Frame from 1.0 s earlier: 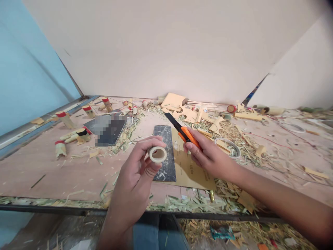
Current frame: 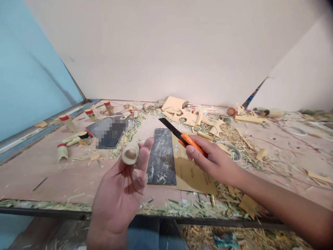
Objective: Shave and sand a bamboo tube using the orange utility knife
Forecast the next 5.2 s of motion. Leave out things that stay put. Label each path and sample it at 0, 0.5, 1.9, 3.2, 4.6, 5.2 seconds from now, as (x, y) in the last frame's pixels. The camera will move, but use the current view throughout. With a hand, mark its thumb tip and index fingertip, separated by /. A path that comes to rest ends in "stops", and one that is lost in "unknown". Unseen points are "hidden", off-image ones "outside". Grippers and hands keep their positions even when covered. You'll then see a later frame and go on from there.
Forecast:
short pale bamboo tube: (131, 153) (143, 151) (178, 160) (169, 159) (163, 163) (175, 139)
orange utility knife: (186, 140) (185, 140) (193, 146) (191, 142) (208, 143) (208, 143)
left hand: (129, 154)/(142, 142) (134, 147)/(147, 142) (178, 161)/(178, 147) (166, 153)/(171, 151) (164, 180)/(155, 155) (164, 179)/(154, 155)
right hand: (187, 149)/(181, 144) (186, 150)/(179, 143) (190, 166)/(181, 154) (189, 148)/(183, 138) (167, 162)/(171, 160) (169, 157)/(171, 156)

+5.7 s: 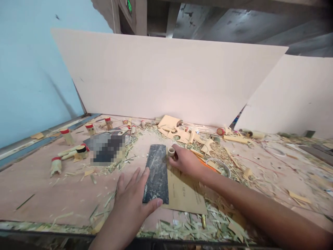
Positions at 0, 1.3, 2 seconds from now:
short pale bamboo tube: (171, 153) (161, 163) (163, 163)
right hand: (168, 162)/(170, 160) (156, 172)/(164, 172) (158, 169)/(165, 170)

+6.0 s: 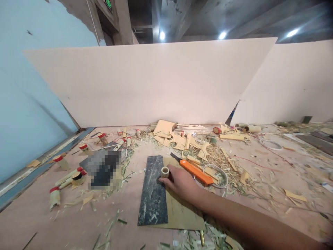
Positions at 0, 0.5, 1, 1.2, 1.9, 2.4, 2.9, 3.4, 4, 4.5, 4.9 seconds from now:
short pale bamboo tube: (165, 173) (164, 173) (157, 175) (154, 176) (149, 175) (149, 173) (149, 177) (148, 172) (148, 169) (149, 167) (154, 169)
orange utility knife: (193, 170) (193, 170) (185, 165) (184, 164) (168, 173) (166, 182) (165, 185) (164, 181) (173, 163) (172, 161) (173, 164)
right hand: (161, 180)/(167, 178) (159, 181)/(165, 179) (181, 165)/(183, 164) (182, 166)/(186, 165) (167, 179)/(161, 168) (165, 187)/(159, 173) (168, 187)/(158, 174) (165, 185)/(159, 168) (173, 168)/(170, 151) (172, 166)/(170, 155) (170, 170)/(169, 158)

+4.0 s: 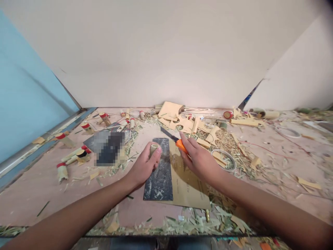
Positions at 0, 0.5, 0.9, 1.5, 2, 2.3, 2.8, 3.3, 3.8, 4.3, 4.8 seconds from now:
short pale bamboo tube: (155, 150) (156, 148) (161, 151) (164, 156) (162, 151) (160, 151) (161, 149) (154, 153) (161, 153) (159, 151) (166, 150)
orange utility knife: (181, 145) (180, 144) (182, 147) (182, 152) (182, 148) (185, 144) (183, 145) (182, 146) (182, 147) (182, 147) (180, 152)
left hand: (161, 147)/(160, 151) (160, 149)/(163, 147) (165, 152)/(165, 145) (168, 159)/(165, 153) (159, 152)/(168, 148) (157, 151)/(168, 145) (160, 148)/(165, 145) (156, 143)/(160, 154) (162, 152)/(170, 149) (159, 148)/(166, 146) (160, 146)/(162, 143)
right hand: (181, 150)/(179, 133) (180, 148)/(178, 137) (178, 152)/(177, 140) (173, 160)/(177, 159) (177, 152)/(174, 153) (183, 153)/(179, 150) (181, 154)/(180, 153) (180, 154)/(178, 153) (180, 153)/(178, 151) (180, 153)/(175, 148) (172, 163)/(174, 158)

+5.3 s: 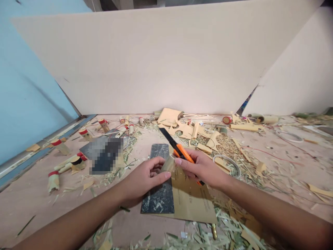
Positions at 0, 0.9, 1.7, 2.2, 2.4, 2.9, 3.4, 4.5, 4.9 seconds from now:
short pale bamboo tube: (168, 165) (162, 163) (153, 161) (155, 161) (152, 163) (154, 160) (156, 161) (154, 160) (153, 160)
orange utility knife: (182, 153) (179, 149) (176, 159) (173, 167) (173, 163) (172, 166) (171, 169) (169, 169) (168, 168)
left hand: (172, 172)/(170, 170) (169, 168)/(169, 165) (165, 160)/(161, 162) (171, 166)/(161, 167) (169, 160)/(159, 167) (171, 166)/(163, 164) (173, 171)/(161, 167) (171, 170)/(161, 165) (172, 166)/(161, 166)
right hand: (175, 160)/(177, 163) (180, 151)/(174, 156) (175, 165)/(170, 151) (172, 174)/(166, 157) (172, 167)/(170, 153) (171, 171)/(166, 154) (170, 175)/(164, 158) (169, 175)/(162, 159) (169, 172)/(163, 157)

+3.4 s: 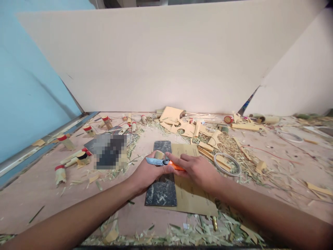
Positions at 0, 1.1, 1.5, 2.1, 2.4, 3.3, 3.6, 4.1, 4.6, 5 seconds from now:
orange utility knife: (174, 165) (172, 165) (171, 164) (180, 151) (175, 160) (173, 166) (171, 163) (180, 153) (174, 164) (174, 155)
left hand: (176, 166)/(164, 163) (175, 165)/(165, 161) (175, 161)/(164, 162) (170, 154)/(162, 158) (174, 161)/(166, 160) (176, 169)/(166, 163) (175, 161)/(163, 164) (171, 157)/(162, 160) (175, 167)/(163, 163) (170, 152)/(161, 162)
right hand: (173, 171)/(167, 154) (172, 170)/(165, 155) (172, 168)/(166, 154) (178, 155)/(177, 140) (175, 166)/(168, 151) (173, 172)/(166, 157) (172, 167)/(168, 153) (178, 157)/(175, 143) (173, 171)/(168, 153) (173, 160)/(172, 145)

